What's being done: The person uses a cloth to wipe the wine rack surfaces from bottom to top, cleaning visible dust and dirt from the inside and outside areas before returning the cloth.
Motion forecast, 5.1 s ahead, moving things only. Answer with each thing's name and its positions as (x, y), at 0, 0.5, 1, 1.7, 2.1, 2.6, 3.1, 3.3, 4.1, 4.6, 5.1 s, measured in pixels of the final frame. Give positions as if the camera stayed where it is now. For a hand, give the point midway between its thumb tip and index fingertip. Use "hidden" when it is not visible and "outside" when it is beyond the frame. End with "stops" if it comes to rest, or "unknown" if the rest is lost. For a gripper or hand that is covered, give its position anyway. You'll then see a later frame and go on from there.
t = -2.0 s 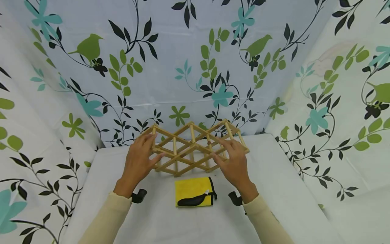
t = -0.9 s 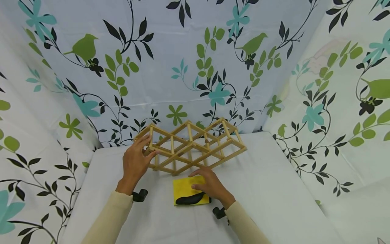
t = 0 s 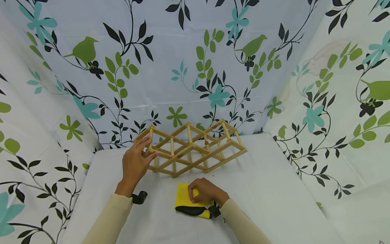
yellow cloth with black trim: (193, 201) (192, 173) (210, 159) (205, 156) (214, 165) (219, 164) (221, 163) (228, 159) (240, 159) (242, 159) (231, 162)
left hand: (153, 145) (152, 146) (152, 146) (153, 146) (153, 146) (152, 146) (153, 146) (152, 146) (152, 146) (152, 146) (145, 141)
right hand: (189, 200) (188, 173) (204, 155) (199, 155) (209, 161) (217, 158) (219, 157) (223, 154) (239, 151) (239, 152) (226, 156)

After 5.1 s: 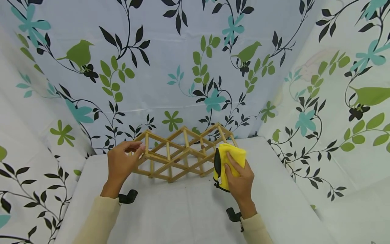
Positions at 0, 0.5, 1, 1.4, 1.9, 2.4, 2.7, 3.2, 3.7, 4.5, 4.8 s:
yellow cloth with black trim: (229, 165) (189, 168) (185, 173) (188, 171) (180, 176) (163, 173) (156, 172) (158, 180) (139, 184) (140, 189) (149, 188)
left hand: (141, 145) (146, 140) stops
right hand: (223, 159) (183, 164) (178, 171) (180, 169) (175, 170) (155, 168) (153, 170) (152, 175) (132, 178) (132, 183) (141, 181)

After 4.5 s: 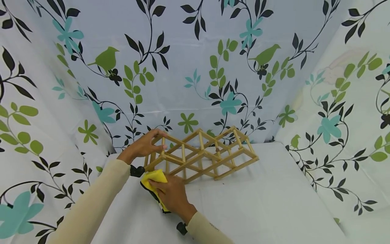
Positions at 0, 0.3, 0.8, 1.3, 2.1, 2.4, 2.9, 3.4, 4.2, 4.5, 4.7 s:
yellow cloth with black trim: (155, 188) (165, 188) (167, 192) (174, 190) (187, 180) (185, 188) (200, 182) (198, 181) (210, 186) (221, 176) (207, 189)
right hand: (149, 182) (157, 180) (160, 184) (170, 182) (180, 176) (179, 181) (195, 175) (193, 176) (207, 177) (215, 171) (205, 179)

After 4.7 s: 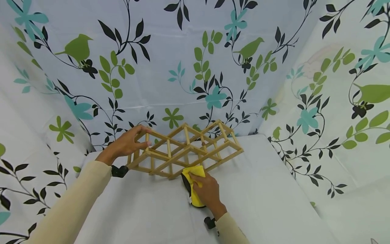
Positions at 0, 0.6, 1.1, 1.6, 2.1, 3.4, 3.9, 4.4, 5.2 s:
yellow cloth with black trim: (194, 184) (218, 176) (225, 174) (225, 174) (210, 184) (183, 175) (191, 180) (180, 187) (163, 193)
right hand: (192, 175) (215, 165) (223, 164) (223, 164) (207, 174) (179, 172) (185, 174) (175, 179) (156, 185)

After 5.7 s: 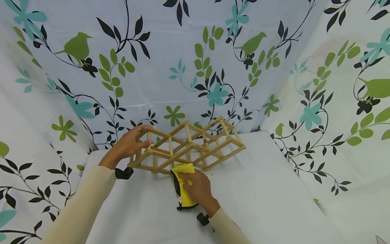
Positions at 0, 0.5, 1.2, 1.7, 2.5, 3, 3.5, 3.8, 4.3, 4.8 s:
yellow cloth with black trim: (185, 185) (227, 150) (240, 155) (252, 156) (236, 135) (235, 136) (236, 138) (241, 133) (249, 133) (249, 137)
left hand: (150, 136) (150, 143) (146, 148) stops
right hand: (179, 177) (221, 141) (234, 146) (243, 149) (229, 130) (230, 130) (229, 137) (232, 133) (242, 130) (240, 133)

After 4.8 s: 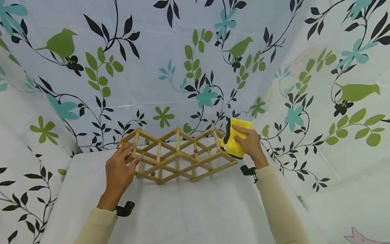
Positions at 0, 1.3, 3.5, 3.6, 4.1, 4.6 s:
yellow cloth with black trim: (237, 138) (194, 134) (193, 139) (195, 136) (197, 132) (195, 140)
right hand: (229, 133) (184, 128) (188, 137) (189, 135) (188, 133) (187, 142)

